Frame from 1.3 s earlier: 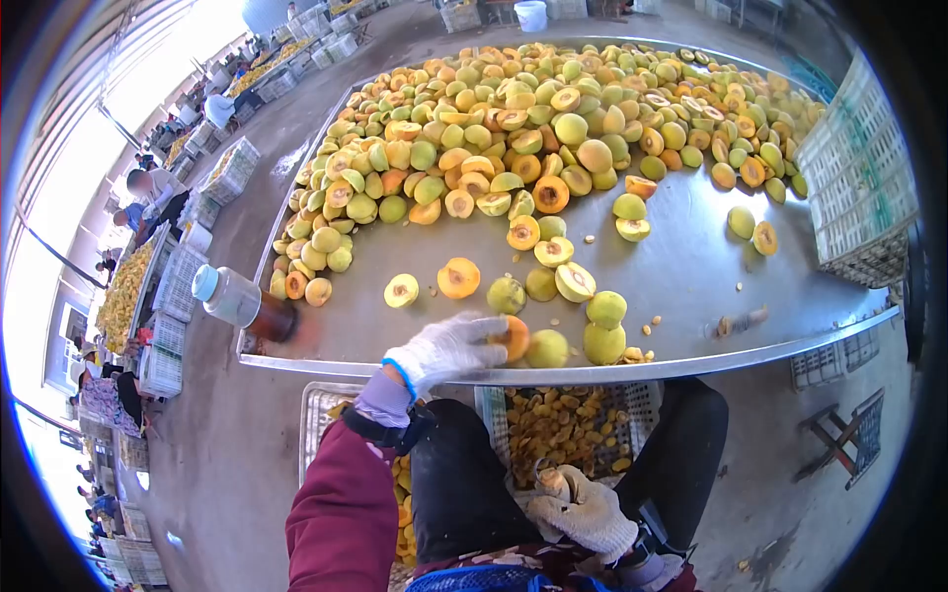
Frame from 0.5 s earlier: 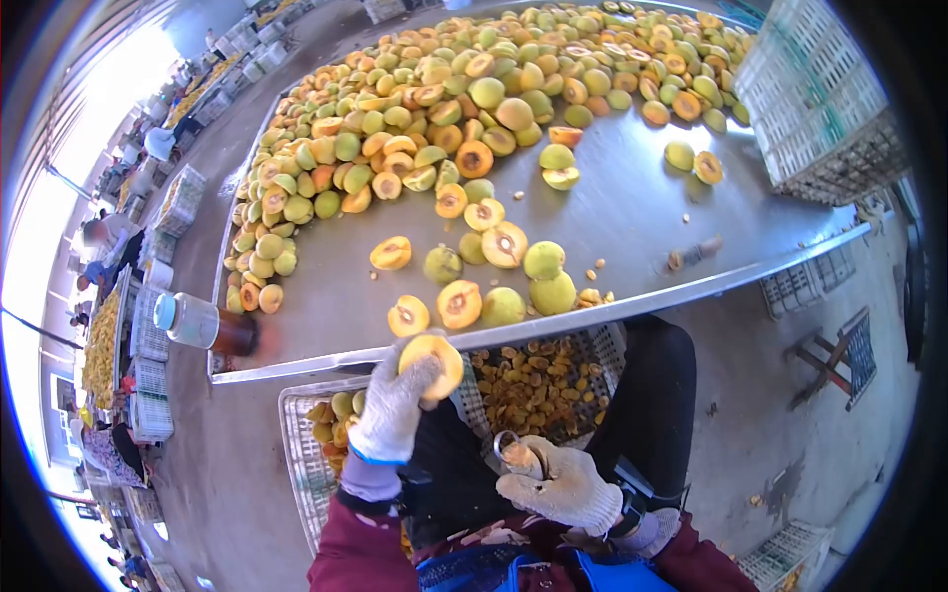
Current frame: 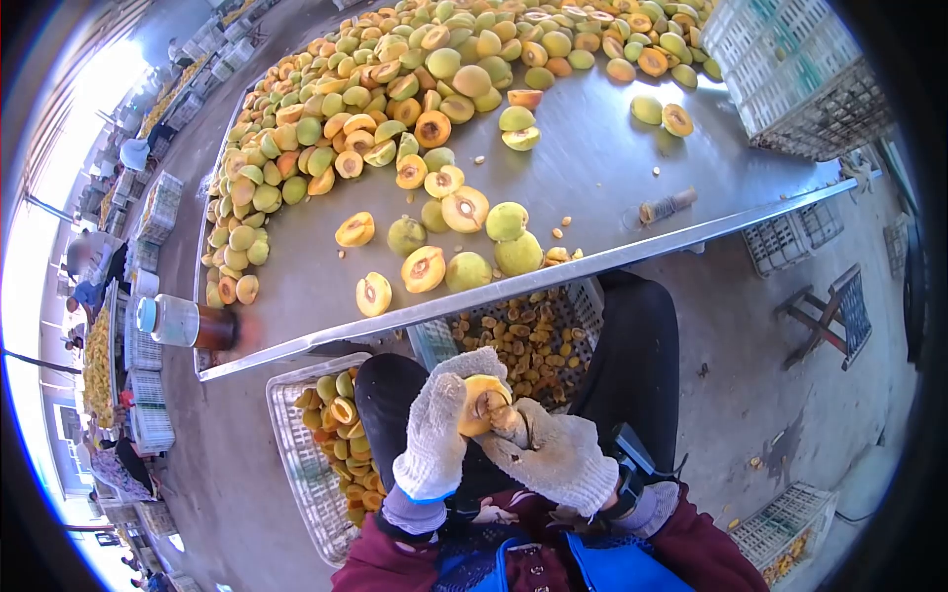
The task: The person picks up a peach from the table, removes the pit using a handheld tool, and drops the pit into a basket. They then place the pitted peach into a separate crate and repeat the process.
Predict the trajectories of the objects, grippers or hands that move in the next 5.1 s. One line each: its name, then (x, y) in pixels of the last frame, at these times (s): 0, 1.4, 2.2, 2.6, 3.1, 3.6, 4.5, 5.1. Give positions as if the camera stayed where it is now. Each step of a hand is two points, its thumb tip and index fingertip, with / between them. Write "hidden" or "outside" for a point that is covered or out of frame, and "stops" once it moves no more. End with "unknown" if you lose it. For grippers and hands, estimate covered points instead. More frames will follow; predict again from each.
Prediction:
pitting tool with metal loop: (505, 419) (508, 425) (530, 440) (524, 480) (502, 416) (512, 405) (563, 383) (521, 412)
yellow peach half: (481, 403) (496, 405) (543, 405) (495, 397) hidden hidden hidden hidden
yellow peach half: (373, 295) (373, 295) (373, 295) (373, 295) (377, 290) (483, 360) (504, 401) (502, 395)
left hand: (447, 380)/(482, 359) (450, 403)/(457, 355) (527, 401)/(533, 374) (458, 348)/(506, 353) (383, 287)/(353, 266) (472, 346)/(484, 323) (517, 394)/(500, 350) (476, 381)/(492, 355)
right hand: (485, 445)/(508, 424) (487, 455)/(507, 427) (510, 476)/(517, 487) (536, 532)/(525, 535) (488, 453)/(490, 450) (490, 432)/(495, 423) (528, 411)/(531, 397) (502, 439)/(517, 418)

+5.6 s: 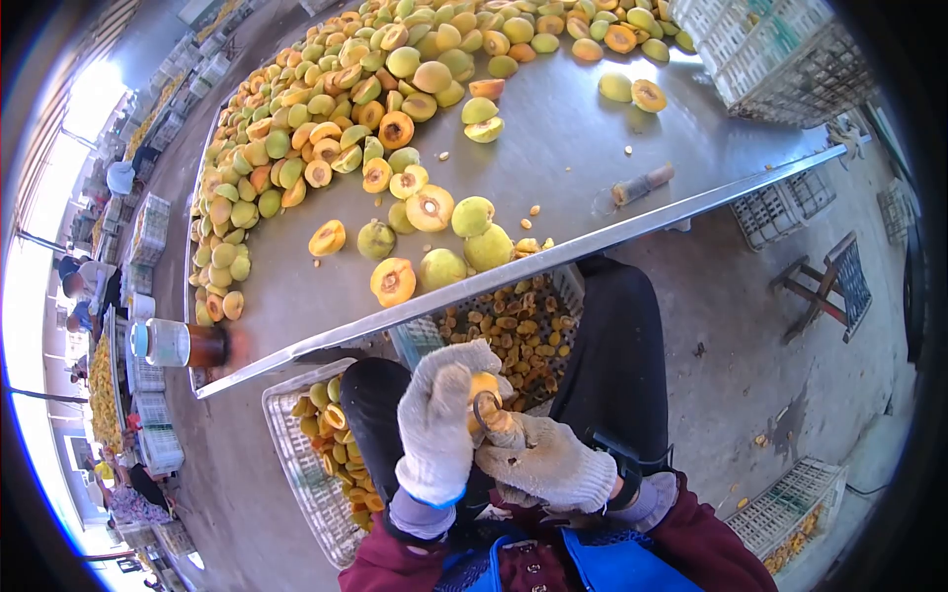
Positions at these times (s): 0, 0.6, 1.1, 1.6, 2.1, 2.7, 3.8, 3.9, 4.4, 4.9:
pitting tool with metal loop: (498, 422) (499, 427) (516, 438) (520, 438) (498, 436) (496, 406) (518, 431) (521, 433) (514, 442) (516, 390)
yellow peach half: (481, 400) (483, 417) (513, 408) (513, 421) (462, 404) hidden hidden hidden hidden hidden
orange peach half: (393, 281) (393, 281) (393, 281) (393, 281) (393, 281) (403, 273) (520, 399) (521, 402) (526, 420) hidden
left hand: (451, 370)/(480, 355) (441, 423)/(461, 372) (507, 395)/(519, 377) (486, 383)/(527, 381) (414, 349)/(467, 352) (417, 272)/(396, 255) (511, 383)/(513, 360) (521, 394)/(519, 361) (499, 407)/(524, 382) (307, 373)/(303, 363)
right hand: (474, 459)/(483, 455) (477, 458)/(488, 435) (493, 476)/(500, 482) (524, 488)/(510, 496) (514, 503)/(501, 508) (476, 440)/(478, 437) (500, 475)/(508, 480) (497, 472)/(506, 481) (511, 491)/(505, 497) (502, 444)/(502, 451)

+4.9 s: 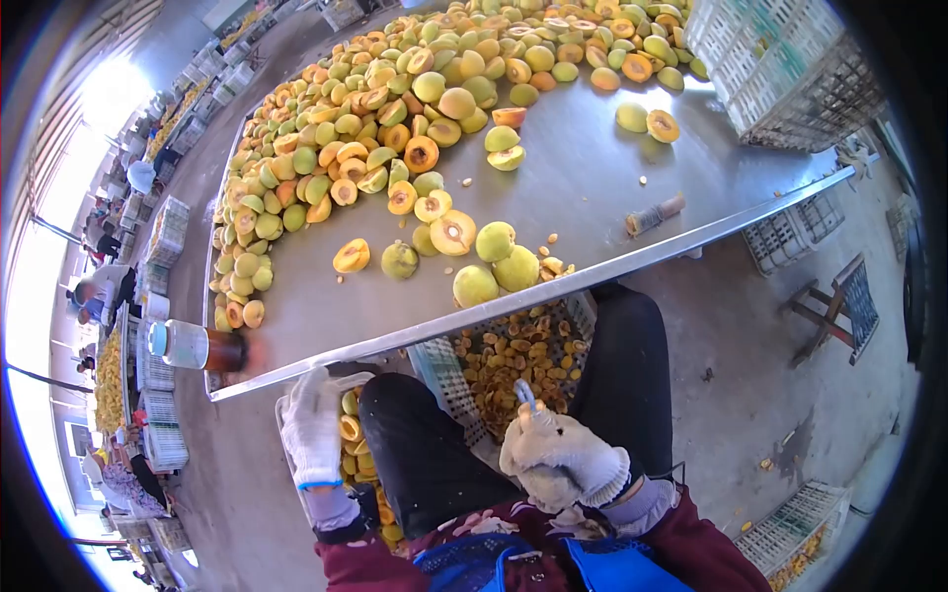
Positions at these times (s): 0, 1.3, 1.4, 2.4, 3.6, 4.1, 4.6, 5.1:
pitting tool with metal loop: (530, 407) (517, 423) (520, 425) (521, 425) (533, 461) (516, 427) (533, 408) (533, 408)
blemished green peach half: (398, 260) (505, 405) (507, 406) (505, 405) (475, 408) hidden hidden hidden
yellow-green peach half: (476, 286) (476, 286) (476, 286) (476, 286) (476, 286) (479, 285) (474, 301) (512, 394)
left hand: (329, 384)/(324, 374) (483, 371)/(521, 371) (484, 374)/(521, 372) (513, 431)/(503, 355) (434, 363)/(483, 361) (485, 299)/(484, 275) (444, 277)/(476, 268) (479, 367)/(519, 351)
right hand: (515, 456)/(514, 464) (501, 448)/(518, 434) (502, 448)/(517, 432) (505, 455)/(508, 450) (536, 521)/(526, 526) (499, 474)/(506, 480) (511, 434)/(511, 430) (511, 430)/(527, 418)

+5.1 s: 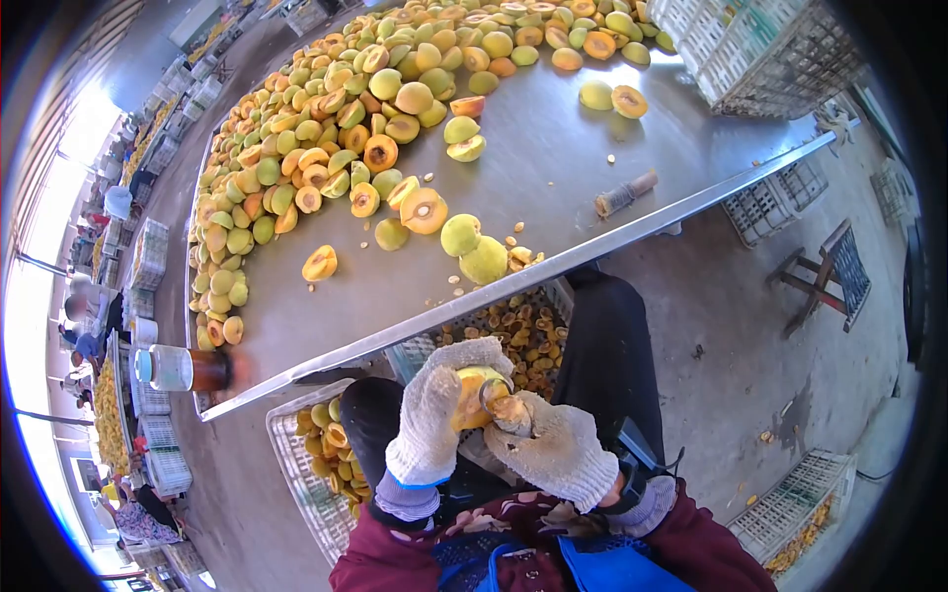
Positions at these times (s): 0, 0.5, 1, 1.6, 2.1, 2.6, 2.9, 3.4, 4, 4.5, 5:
pitting tool with metal loop: (507, 407) (508, 414) (509, 425) (516, 418) (513, 416) (521, 412) (533, 432) (524, 443) (511, 458) (459, 522) (473, 435)
yellow-green peach half: (477, 397) (495, 392) (491, 413) (508, 408) (497, 403) (518, 397) (516, 406) (513, 422) (510, 442) (466, 431) hidden
left hand: (439, 372)/(486, 350) (462, 370)/(491, 348) (438, 400)/(486, 361) (498, 363)/(518, 364) (450, 398)/(490, 354) (504, 371)/(505, 341) (526, 382)/(523, 354) (565, 436)/(565, 396) (477, 404)/(521, 391) (427, 381)/(482, 376) (351, 356)/(324, 333)
right hand: (485, 432)/(502, 418) (489, 444)/(497, 432) (487, 460)/(494, 440) (491, 458)/(495, 452) (491, 447)/(499, 434) (495, 448)/(495, 446) (506, 469)/(511, 476) (541, 502)/(522, 505) (507, 504)/(504, 516) (468, 554)/(468, 556) (456, 477)/(462, 480)

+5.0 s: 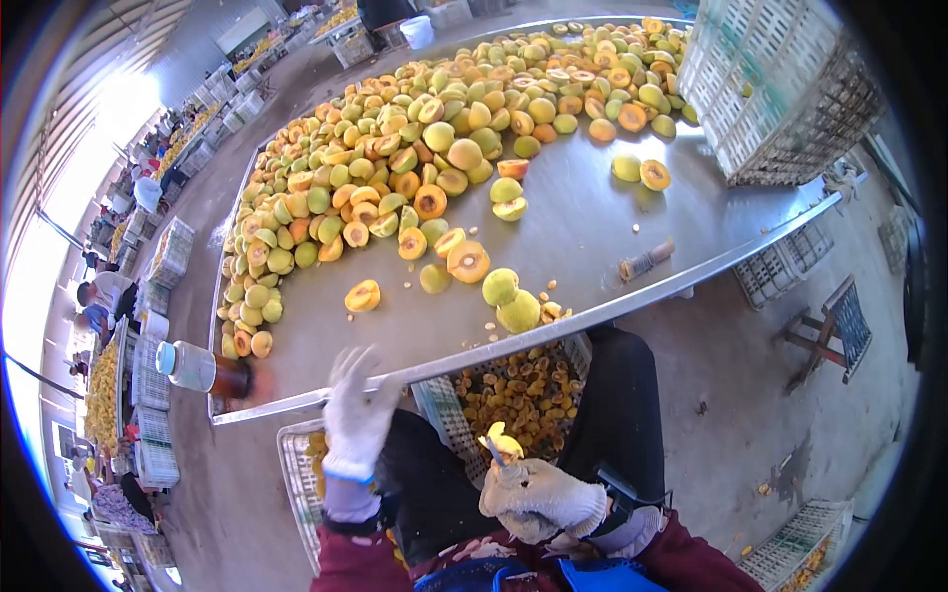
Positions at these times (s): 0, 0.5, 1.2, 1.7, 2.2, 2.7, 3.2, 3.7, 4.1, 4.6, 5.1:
pitting tool with metal loop: (502, 460) (522, 443) (507, 459) (423, 494) (381, 498) (415, 525) (471, 505) (504, 494) (516, 487) (503, 496) (502, 441)
large peach half with pit: (468, 262) (454, 265) (456, 445) (383, 467) (345, 490) (380, 524) (454, 496) (470, 473) (488, 468) (472, 441) hidden
pale yellow peach half: (450, 241) (450, 241) (450, 241) (450, 241) (450, 241) (450, 241) (450, 241) (450, 241) (450, 241) (450, 241) (420, 330)
left hand: (394, 382)/(373, 358) (483, 291)/(468, 276) (475, 456)/(480, 405) (346, 451)/(377, 423) (296, 487)/(337, 449) (358, 516)/(385, 495) (440, 477)/(466, 465) (504, 464)/(500, 435) (521, 452)/(514, 422) (432, 402)/(483, 401) (415, 332)/(387, 304)
right hand: (484, 496)/(488, 500) (502, 473)/(509, 485) (486, 472)/(491, 468) (414, 517)/(429, 493) (368, 524)/(394, 505) (398, 557)/(416, 546) (453, 539)/(464, 531) (492, 533)/(499, 539) (508, 531)/(505, 536) (508, 545)/(504, 550) (487, 481)/(495, 488)

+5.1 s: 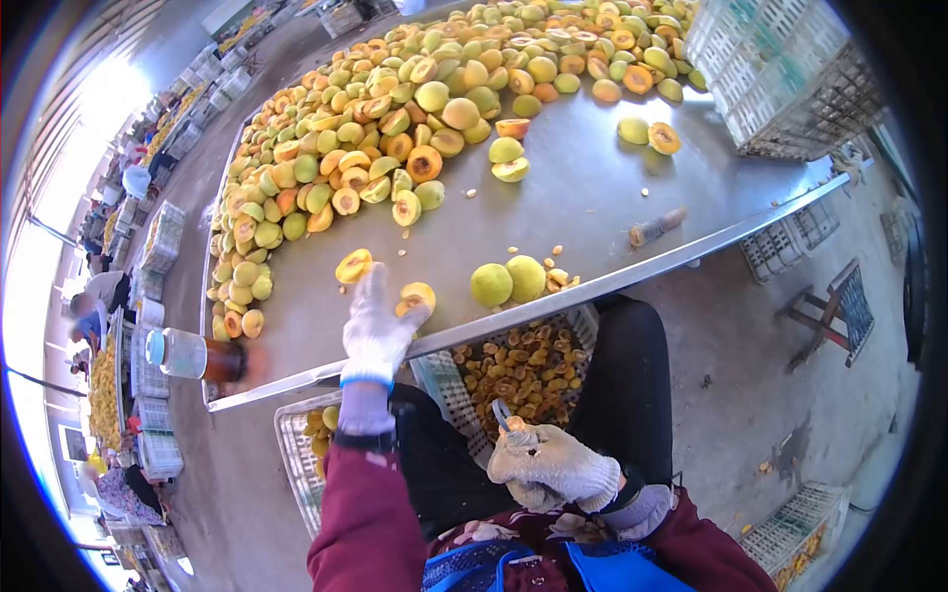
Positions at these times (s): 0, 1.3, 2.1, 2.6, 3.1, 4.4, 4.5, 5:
pitting tool with metal loop: (510, 423) (529, 437) (545, 460) (549, 471) (535, 473) (525, 427) (524, 409) (538, 404)
pale yellow peach half: (416, 300) (523, 421) hidden hidden (538, 452) hidden hidden hidden
round green peach half: (490, 284) (490, 284) (490, 284) (490, 284) (490, 284) (490, 284) (490, 284) (497, 323)
left hand: (412, 303)/(380, 274) (499, 407)/(528, 381) (554, 408)/(549, 395) (552, 425)/(559, 406) (513, 420)/(547, 418) (504, 423)/(505, 395) (503, 355)/(492, 323) (479, 297)/(503, 276)
right hand: (494, 468)/(503, 475) (508, 472)/(509, 459) (520, 496)/(530, 505) (539, 514)/(536, 516) (538, 527)/(524, 526) (511, 449)/(524, 420) (520, 439)/(531, 410) (525, 441)/(535, 397)

